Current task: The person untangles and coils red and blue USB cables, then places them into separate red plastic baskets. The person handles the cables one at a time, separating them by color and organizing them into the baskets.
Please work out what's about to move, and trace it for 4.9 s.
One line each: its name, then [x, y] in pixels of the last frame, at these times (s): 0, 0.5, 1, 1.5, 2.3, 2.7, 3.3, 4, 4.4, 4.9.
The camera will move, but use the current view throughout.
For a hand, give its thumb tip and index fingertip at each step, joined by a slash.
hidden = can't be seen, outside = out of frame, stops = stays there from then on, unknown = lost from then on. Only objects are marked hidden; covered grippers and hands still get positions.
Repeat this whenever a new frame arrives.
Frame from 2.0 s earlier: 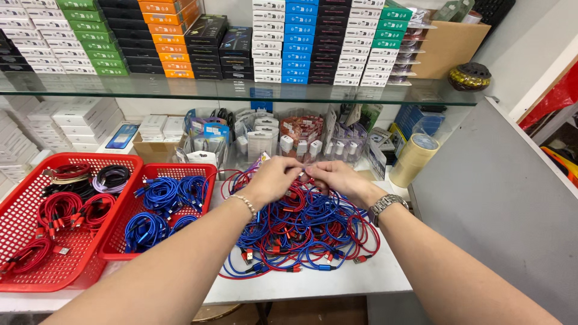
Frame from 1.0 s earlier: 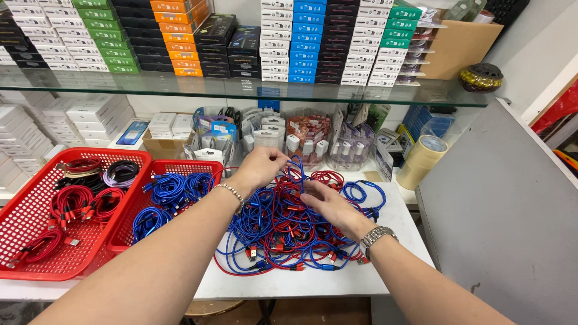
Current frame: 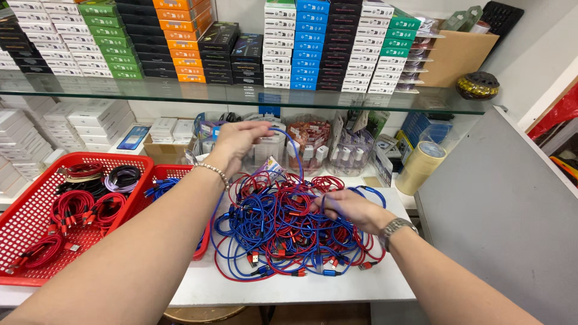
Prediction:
blue braided USB cable: [295, 153] [272, 168] [309, 187] [332, 227] [304, 194] [312, 161] [305, 166] [295, 154] [293, 148] [249, 152]
left hand: [264, 130]/[269, 127] [223, 138]/[219, 131] [304, 196]/[305, 198] [288, 173]/[283, 179] [257, 167]/[257, 167] [271, 173]/[272, 178] [275, 167]/[276, 175] [280, 158]/[282, 172] [292, 140]/[304, 154] [254, 116]/[262, 121]
right hand: [319, 200]/[313, 211] [363, 232]/[360, 233] [319, 187]/[314, 186] [370, 249]/[374, 255] [344, 213]/[342, 223] [354, 170]/[345, 177] [331, 175]/[325, 176] [310, 155]/[308, 165] [331, 141]/[326, 148] [260, 196]/[248, 203]

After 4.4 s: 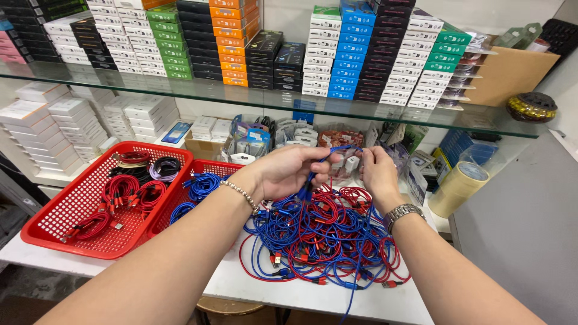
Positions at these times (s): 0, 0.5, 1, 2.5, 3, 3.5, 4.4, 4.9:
blue braided USB cable: [327, 155] [284, 156] [324, 170] [297, 183] [302, 166] [307, 194] [296, 195] [301, 186]
left hand: [328, 148]/[339, 162] [292, 121]/[300, 127] [314, 168]/[312, 185] [286, 181]/[281, 197] [297, 138]/[308, 141] [311, 180]/[306, 193] [299, 184]/[294, 194] [295, 180]/[296, 184]
right hand: [366, 152]/[360, 159] [291, 199]/[278, 205] [364, 143]/[358, 149] [323, 179]/[318, 188] [297, 204]/[285, 210] [335, 176]/[331, 186] [310, 186]/[304, 186] [316, 176]/[309, 180]

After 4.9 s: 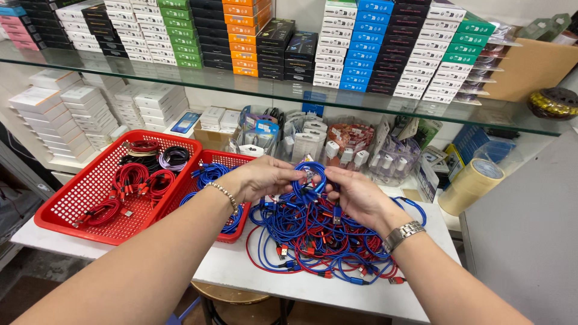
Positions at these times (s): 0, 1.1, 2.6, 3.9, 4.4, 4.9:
blue braided USB cable: [309, 181] [319, 185] [208, 194] [235, 206] stops
red braided USB cable: hidden hidden [327, 197] [325, 191] [351, 160] [351, 168]
left hand: [303, 174]/[304, 178] [306, 182]/[306, 184] [214, 211]/[214, 205] [305, 182]/[302, 184] [335, 136]/[350, 150] [342, 160]/[351, 153]
right hand: [325, 171]/[318, 174] [324, 183]/[317, 172] [238, 205]/[241, 202] [339, 194]/[341, 191] [381, 157]/[371, 154] [366, 172]/[366, 176]

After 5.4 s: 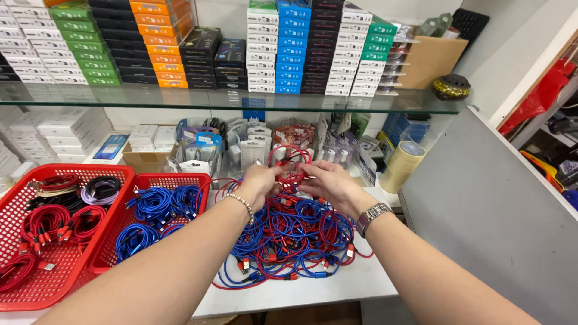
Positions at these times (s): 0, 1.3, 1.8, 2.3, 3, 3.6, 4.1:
red braided USB cable: [289, 165] [304, 173] [282, 176] [271, 164] [281, 185] [306, 205] [374, 255]
left hand: [283, 167]/[285, 173] [269, 174]/[260, 186] [306, 183]/[308, 190] [211, 159]/[217, 157] [278, 168]/[284, 176] [267, 155]/[273, 154] [267, 166]/[260, 185]
right hand: [308, 169]/[303, 171] [339, 173]/[337, 183] [298, 183]/[299, 192] [328, 171]/[317, 181] [295, 185]/[284, 194] [355, 263]/[359, 268] [341, 208]/[335, 222]

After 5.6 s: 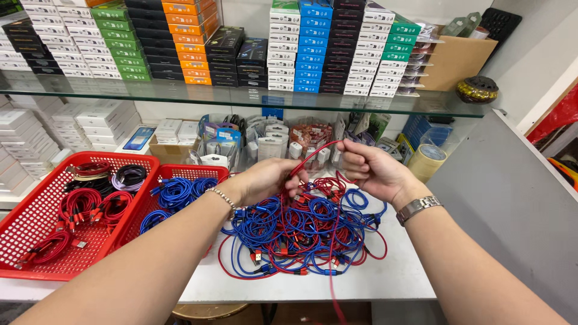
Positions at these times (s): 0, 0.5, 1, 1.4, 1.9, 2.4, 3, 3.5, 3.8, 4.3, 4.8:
red braided USB cable: [312, 158] [298, 151] [266, 148] [316, 167] [304, 151] [308, 180] [294, 167] [304, 181] [303, 142] [283, 192] [294, 159]
left hand: [300, 164]/[305, 181] [278, 117]/[287, 116] [263, 113]/[264, 108] [313, 164]/[315, 190] [297, 125]/[314, 126] [310, 163]/[315, 192] [301, 142]/[312, 155] [310, 158]/[316, 176] [294, 114]/[308, 114] [284, 183]/[277, 200] [298, 128]/[307, 138]
right hand: [346, 140]/[339, 148] [317, 181]/[303, 182] [307, 197]/[295, 201] [345, 147]/[337, 155] [310, 197]/[297, 206] [341, 166]/[334, 174] [293, 202]/[277, 210] [335, 169]/[333, 179] [314, 177]/[300, 180] [309, 196]/[300, 204] [312, 193]/[301, 199]

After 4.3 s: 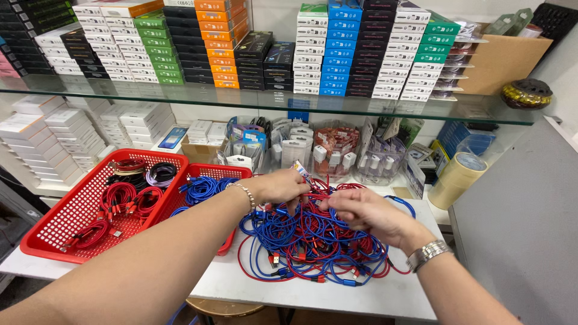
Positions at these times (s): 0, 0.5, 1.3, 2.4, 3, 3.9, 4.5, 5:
red braided USB cable: [307, 196] [319, 164] [301, 195] [319, 186] [302, 181] [137, 202] [93, 219] [98, 215]
left hand: [308, 187]/[300, 204] [324, 133]/[333, 144] [318, 173]/[311, 191] [312, 187]/[308, 185] [292, 184]/[296, 177] [121, 208]/[118, 205] [67, 226]/[69, 219] [84, 217]/[81, 215]
right hand: [333, 202]/[323, 210] [336, 199]/[324, 204] [318, 183]/[317, 191] [325, 184]/[331, 180] [327, 179]/[316, 182] [155, 195]/[158, 192] [107, 209]/[110, 206] [101, 205]/[105, 203]

